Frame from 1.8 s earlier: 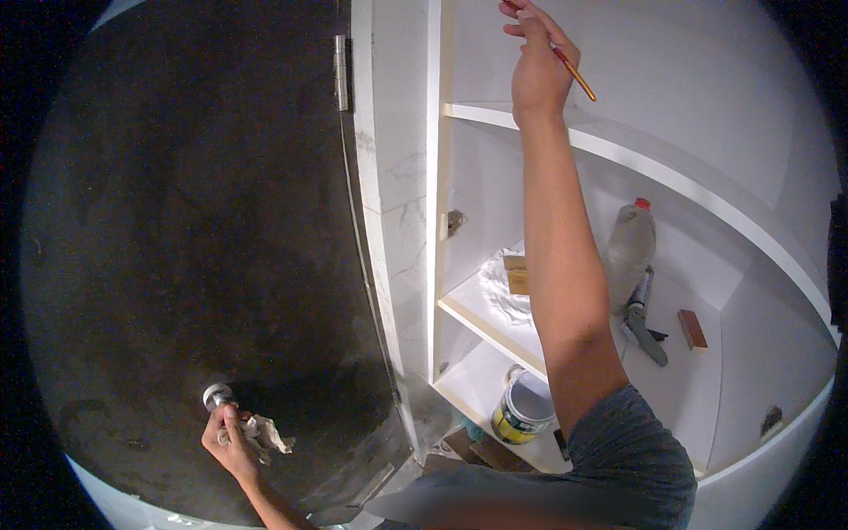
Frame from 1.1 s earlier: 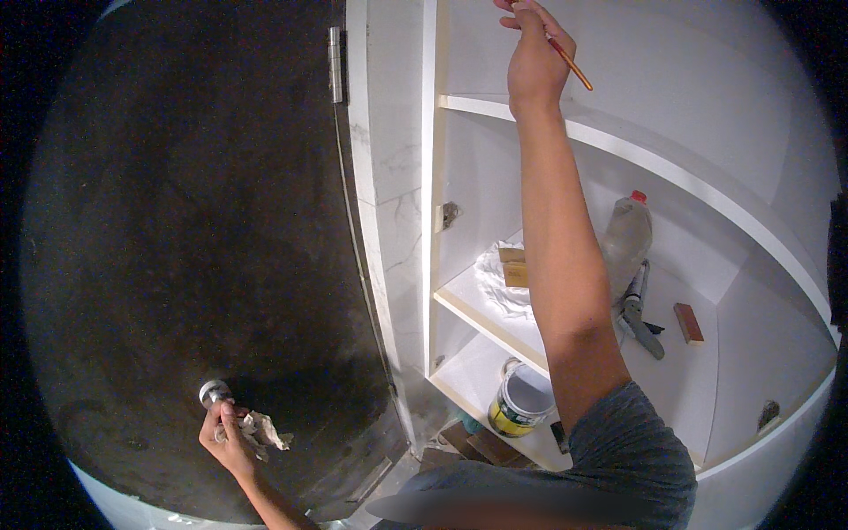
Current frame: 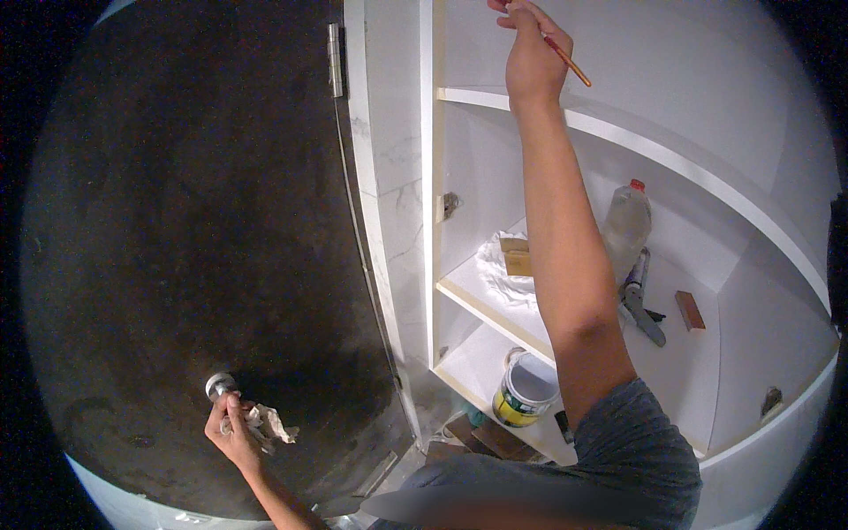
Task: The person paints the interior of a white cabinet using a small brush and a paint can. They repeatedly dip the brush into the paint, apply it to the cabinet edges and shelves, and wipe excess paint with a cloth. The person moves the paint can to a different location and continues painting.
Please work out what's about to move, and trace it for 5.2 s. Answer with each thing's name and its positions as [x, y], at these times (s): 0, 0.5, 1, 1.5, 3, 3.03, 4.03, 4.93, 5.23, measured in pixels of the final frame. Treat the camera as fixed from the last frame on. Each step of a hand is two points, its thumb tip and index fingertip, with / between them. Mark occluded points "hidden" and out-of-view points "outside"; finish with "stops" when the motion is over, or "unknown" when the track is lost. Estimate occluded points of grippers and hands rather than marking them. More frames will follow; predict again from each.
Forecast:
thin red paintbrush: [537, 28] [533, 17] [531, 24] [535, 30] [516, 40] [516, 40] [516, 54] [506, 73] [486, 74]
right hand: [518, 6]/outside outside [521, 8]/outside [520, 13]/[502, 1] [503, 29]/[494, 7] [502, 29]/[495, 7] [499, 41]/[492, 18] [491, 68]/[488, 37] [471, 65]/[469, 32]

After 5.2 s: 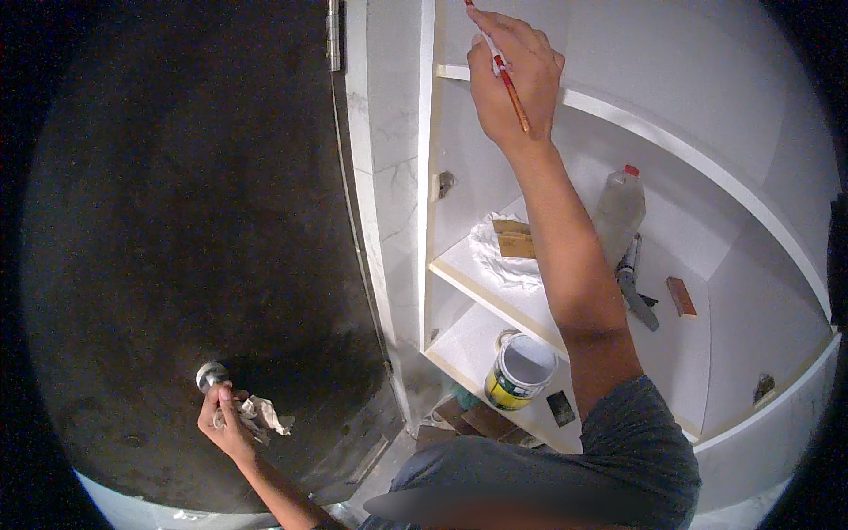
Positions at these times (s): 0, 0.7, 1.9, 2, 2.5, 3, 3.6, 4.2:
thin red paintbrush: [493, 50] [472, 65] [465, 82] [465, 82] [462, 88] [462, 99] [473, 109] [540, 89]
right hand: [478, 40]/[477, 9] [466, 64]/[459, 33] [464, 87]/[451, 54] [464, 89]/[450, 56] [464, 96]/[449, 65] [463, 108]/[445, 77] [474, 119]/[455, 90] [517, 78]/[523, 57]

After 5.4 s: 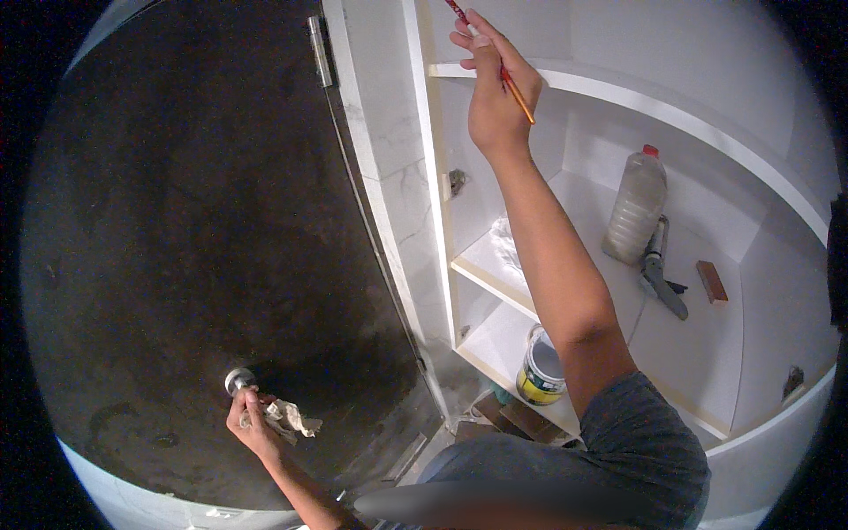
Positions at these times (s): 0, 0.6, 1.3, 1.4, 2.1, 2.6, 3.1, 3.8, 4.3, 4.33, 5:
thin red paintbrush: [481, 42] [489, 48] [486, 53] [488, 57] [498, 75] [502, 81] [500, 87] [496, 103] [519, 115] [516, 115] [454, 131]
right hand: [487, 40]/[468, 13] [491, 42]/[481, 18] [490, 52]/[474, 30] [491, 55]/[475, 33] [501, 69]/[486, 48] [503, 77]/[488, 56] [503, 82]/[488, 62] [498, 105]/[486, 79] [517, 123]/[506, 91] [515, 124]/[505, 91] [449, 156]/[457, 118]

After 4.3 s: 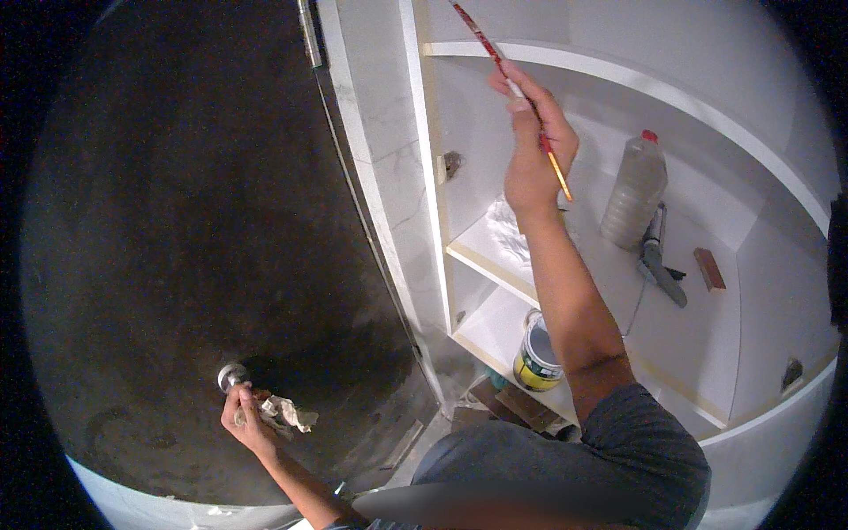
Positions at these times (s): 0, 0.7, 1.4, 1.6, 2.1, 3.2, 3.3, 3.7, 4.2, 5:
thin red paintbrush: [518, 94] [451, 111] [442, 114] [443, 120] [451, 113] [452, 132] [446, 127] [462, 138] [507, 171] [514, 204]
crumpled off-white cloth: [281, 413] [281, 417] [282, 417] [283, 419] [281, 418] [283, 418] [282, 418] [284, 418] [268, 282] outside
left hand: [241, 388]/[250, 386] [238, 390]/[248, 389] [238, 390]/[249, 392] [238, 390]/[248, 391] [237, 391]/[247, 389] [238, 390]/[247, 389] [238, 391]/[247, 389] [238, 389]/[247, 387] [198, 306]/[199, 243] outside
right hand: [516, 103]/[506, 69] [446, 137]/[455, 97] [435, 144]/[446, 104] [438, 152]/[448, 113] [444, 137]/[454, 97] [444, 162]/[455, 121] [441, 156]/[452, 115] [457, 177]/[467, 135] [517, 238]/[522, 190] [539, 291]/[541, 252]

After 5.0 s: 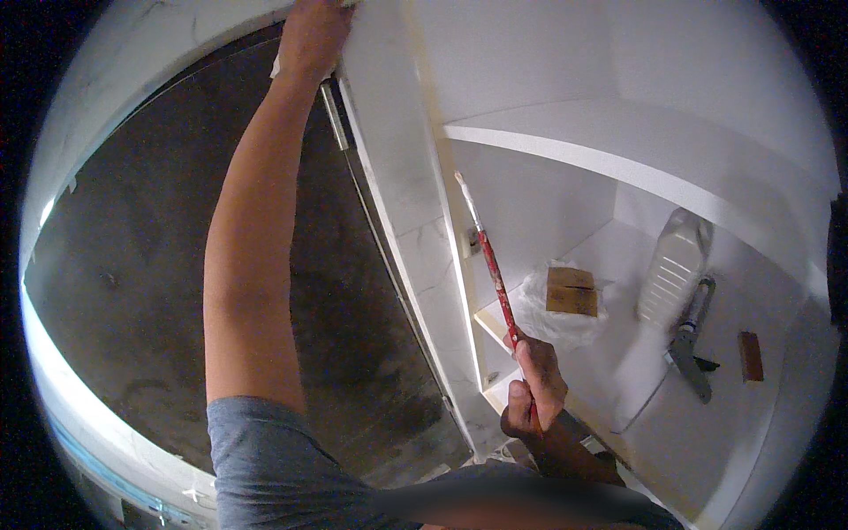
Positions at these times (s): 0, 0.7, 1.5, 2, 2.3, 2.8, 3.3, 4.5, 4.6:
crumpled off-white cloth: [278, 64] [279, 51] [299, 29] [359, 25] [330, 38] [342, 31] stops
left hand: [347, 6]/outside outside outside outside outside outside stops

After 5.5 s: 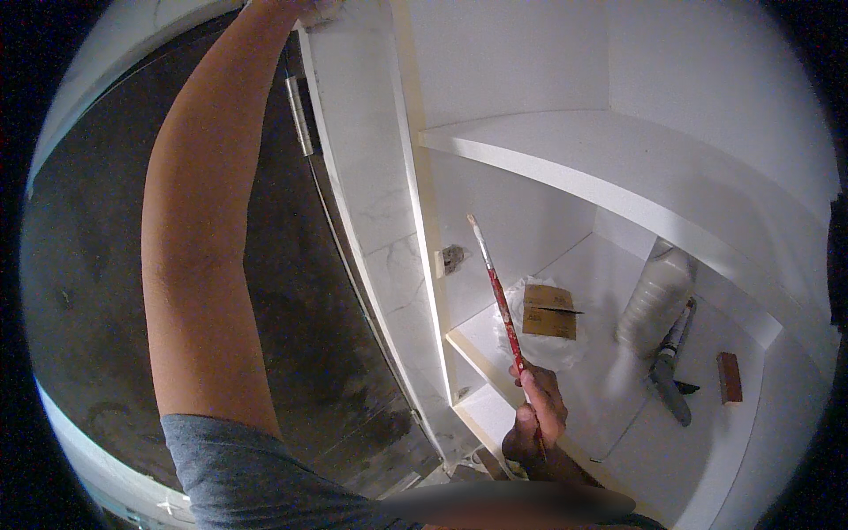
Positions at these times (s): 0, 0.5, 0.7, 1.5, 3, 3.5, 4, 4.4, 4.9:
thin red paintbrush: [511, 333] [513, 332] [510, 334] [516, 336] [521, 331] [519, 331] [520, 330] [521, 328] [533, 353]
crumpled off-white cloth: [322, 13] [327, 26] [323, 30] [338, 58] [293, 75] [292, 93] [299, 123] [310, 150] [361, 349]
left hand: outside outside outside outside [407, 48]/[395, 39] [403, 71]/[396, 59] [406, 99]/[402, 88] [411, 132]/[410, 118] [359, 302]/[332, 312]
right hand: [526, 409]/[524, 370] [523, 413]/[523, 371] [519, 417]/[521, 373] [523, 416]/[526, 374] [532, 409]/[533, 369] [532, 408]/[532, 371] [533, 406]/[532, 366] [531, 407]/[532, 368] [540, 420]/[540, 383]

